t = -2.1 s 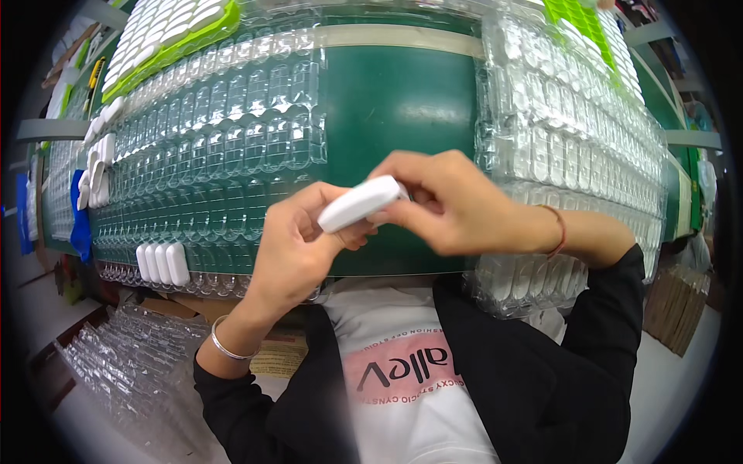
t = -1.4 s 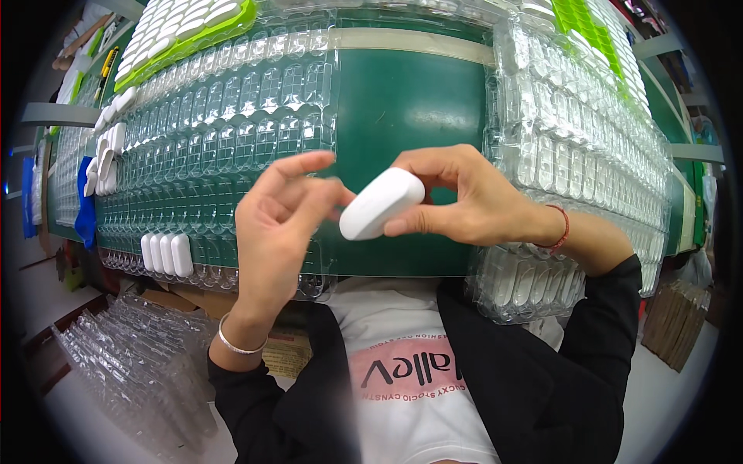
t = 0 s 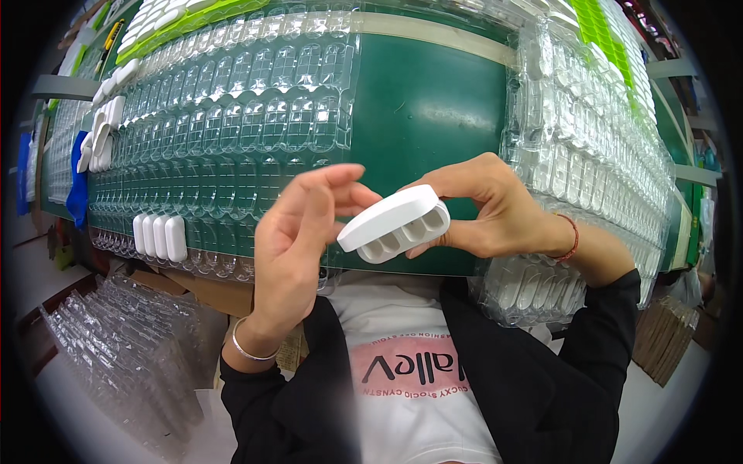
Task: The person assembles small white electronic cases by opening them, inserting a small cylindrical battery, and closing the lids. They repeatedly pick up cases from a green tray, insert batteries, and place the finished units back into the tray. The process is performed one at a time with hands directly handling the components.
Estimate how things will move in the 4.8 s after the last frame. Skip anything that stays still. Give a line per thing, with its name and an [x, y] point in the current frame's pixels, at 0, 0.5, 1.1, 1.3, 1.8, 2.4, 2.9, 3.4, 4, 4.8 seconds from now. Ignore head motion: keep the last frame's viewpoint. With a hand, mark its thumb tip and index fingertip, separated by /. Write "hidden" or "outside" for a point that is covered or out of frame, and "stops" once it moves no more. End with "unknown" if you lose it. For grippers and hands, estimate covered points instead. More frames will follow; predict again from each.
white earbud charging case: [395, 225] [397, 224] [401, 205] [389, 204] [520, 46] [632, 106] [630, 111] [632, 111] hidden hidden
left hand: [337, 202]/[350, 166] [375, 256]/[371, 200] [388, 249]/[359, 179] [374, 234]/[366, 196] [348, 223]/[342, 184] [362, 204]/[366, 173] [363, 203]/[373, 181] [355, 205]/[366, 189] [387, 224]/[399, 209] unknown
right hand: [413, 252]/[399, 215] [417, 237]/[396, 204] [409, 236]/[396, 197] [404, 224]/[387, 180] [537, 70]/[531, 37] [634, 114]/[633, 103] [630, 118]/[629, 108] [641, 100]/[641, 100] outside unknown

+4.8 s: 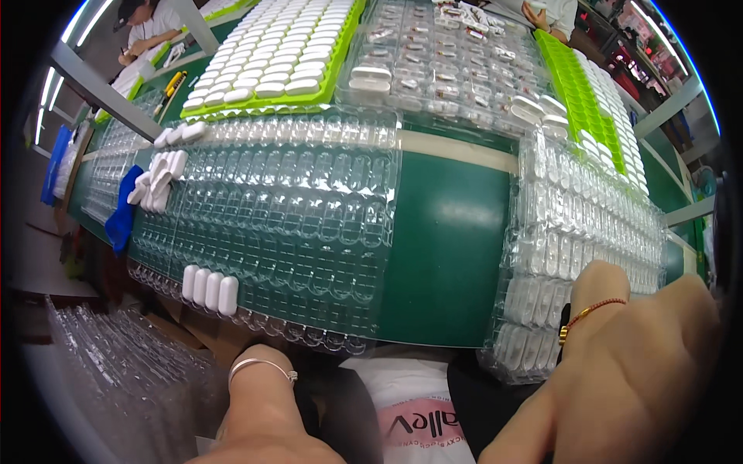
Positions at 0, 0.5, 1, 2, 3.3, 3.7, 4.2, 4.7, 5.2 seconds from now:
white case bottom shell: [189, 282] [189, 282] [189, 282] [191, 282] [345, 272] [359, 283] [384, 368] [412, 368] [411, 345]
white case lid: hidden hidden hidden hidden hidden hidden hidden [577, 359] [592, 326]
right hand: [626, 413]/[622, 425] [655, 424]/[658, 426] unknown

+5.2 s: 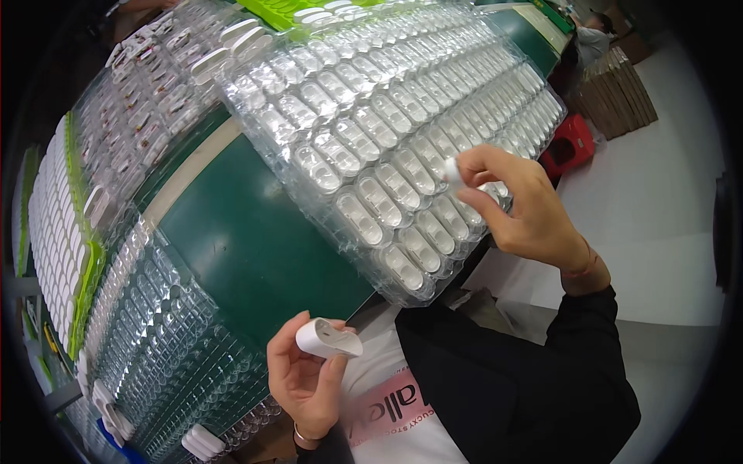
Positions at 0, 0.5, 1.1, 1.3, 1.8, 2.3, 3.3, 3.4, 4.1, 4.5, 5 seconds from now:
white case bottom shell: [329, 340] [272, 303] [279, 320] [281, 321] [275, 314] [263, 292] [262, 284] stops
white case lid: [455, 174] [281, 236] [272, 245] [271, 253] [270, 254] [286, 272] [279, 266] [279, 266] [284, 268] stops
left hand: [342, 354]/[296, 310] [293, 313]/[242, 285] [303, 331]/[247, 306] [302, 334]/[247, 308] [293, 324]/[240, 299] [314, 294]/[271, 277] [307, 281]/[270, 271] [307, 281]/[271, 269] [309, 286]/[272, 273] stops
right hand: [460, 197]/[460, 179] [292, 261]/[258, 229] [263, 227]/[258, 244] [261, 243]/[260, 256] [262, 251]/[261, 259] [269, 268]/[265, 272] [264, 265]/[262, 271] stops

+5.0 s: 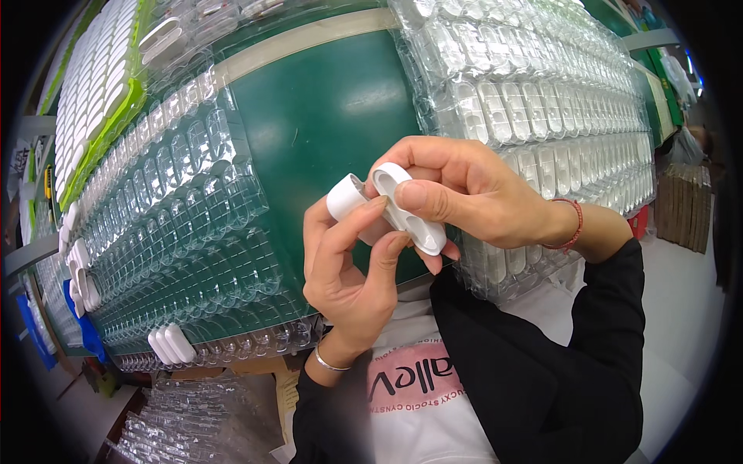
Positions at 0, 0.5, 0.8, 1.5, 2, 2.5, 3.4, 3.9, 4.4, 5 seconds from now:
white case bottom shell: [355, 206] [354, 207] [343, 219] [351, 210] [350, 214] [372, 242] [375, 236] [386, 254] [380, 268] [359, 248]
white case lid: [409, 208] [406, 209] [405, 206] [403, 211] [403, 207] [397, 214] [398, 220] [405, 227] [402, 236] [358, 207]
left hand: [402, 234]/[374, 200] [394, 235]/[372, 205] [357, 238]/[349, 208] [400, 236]/[370, 200] [372, 236]/[358, 202] [370, 258]/[343, 201] [391, 252]/[358, 204] [387, 273]/[363, 219] [375, 289]/[344, 229] [391, 254]/[319, 225]
right hand: [398, 189]/[370, 195] [392, 192]/[366, 193] [394, 184]/[362, 189] [393, 193]/[358, 181] [394, 195]/[360, 180] [392, 222]/[351, 184] [394, 232]/[368, 195] [394, 239]/[372, 217] [396, 230]/[368, 205] [382, 259]/[402, 255]

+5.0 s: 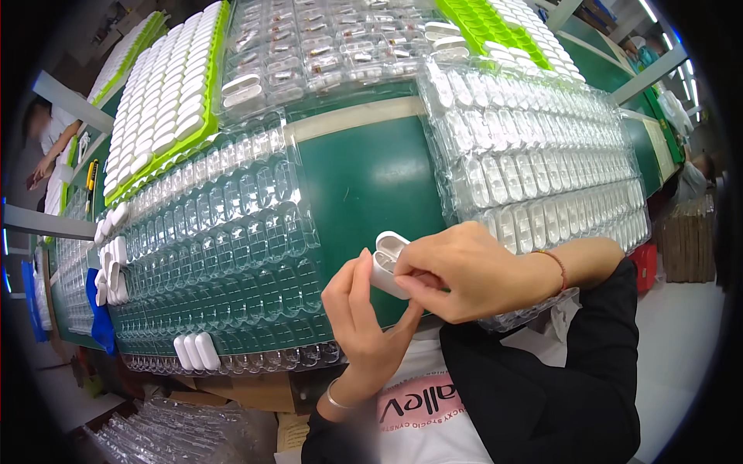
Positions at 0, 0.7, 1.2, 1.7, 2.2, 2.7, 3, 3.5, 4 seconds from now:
white case bottom shell: [391, 276] [330, 283] [347, 278] [343, 273] [339, 287] [377, 293] [386, 298] [393, 296] [387, 302]
white case lid: [394, 245] [335, 257] [357, 255] [352, 251] [349, 263] [387, 269] [396, 275] [403, 273] [398, 278]
white insert with battery and circuit board: hidden hidden hidden hidden [375, 36] [421, 185] [467, 178] [506, 170] [503, 173]
left hand: [413, 287]/[367, 252] [359, 291]/[297, 260] [373, 293]/[317, 251] [371, 289]/[312, 246] [373, 305]/[310, 263] [405, 306]/[346, 268] [412, 312]/[359, 272] [416, 313]/[367, 270] [414, 314]/[360, 278]
right hand: [409, 280]/[422, 280] [325, 132]/[339, 132] [385, 7]/outside [389, 5]/outside [377, 25]/[367, 26] [429, 183]/[415, 168] [481, 188]/[478, 182] [507, 176]/[522, 174] [504, 175]/[511, 169]

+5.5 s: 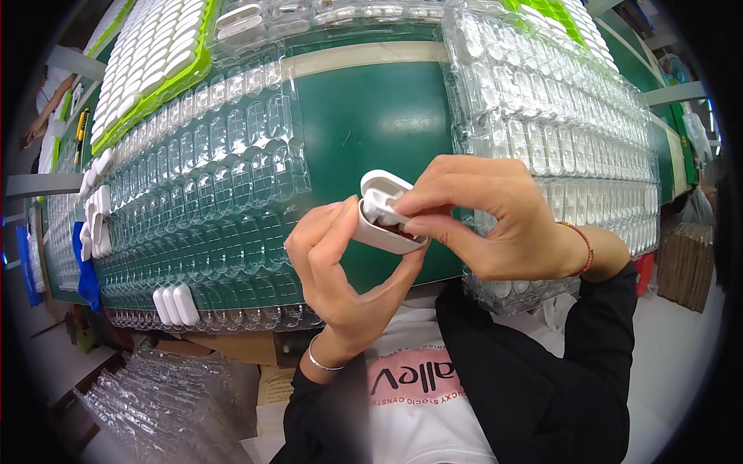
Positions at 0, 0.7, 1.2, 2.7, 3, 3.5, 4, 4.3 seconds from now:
white case bottom shell: [388, 233] [386, 228] [372, 247] [385, 242] [385, 235] [387, 232] [388, 245] [395, 225]
white case lid: [388, 187] [387, 185] [381, 204] [360, 213] [360, 214] [380, 225] [365, 221] [367, 201]
white insert with battery and circuit board: [390, 216] [382, 210] [372, 239] [380, 238] [382, 229] [384, 236] [387, 243] [392, 219]
left hand: [412, 236]/[356, 204] [414, 230]/[359, 203] [408, 246]/[327, 230] [332, 239]/[365, 229] [350, 261]/[328, 203] [348, 259]/[321, 207] [367, 283]/[339, 222] [383, 278]/[349, 226]
right hand: [423, 223]/[407, 211] [429, 221]/[400, 214] [403, 253]/[380, 253] [398, 255]/[382, 239] [393, 246]/[379, 230] [397, 245]/[378, 221] [406, 258]/[375, 227] [409, 232]/[376, 217]

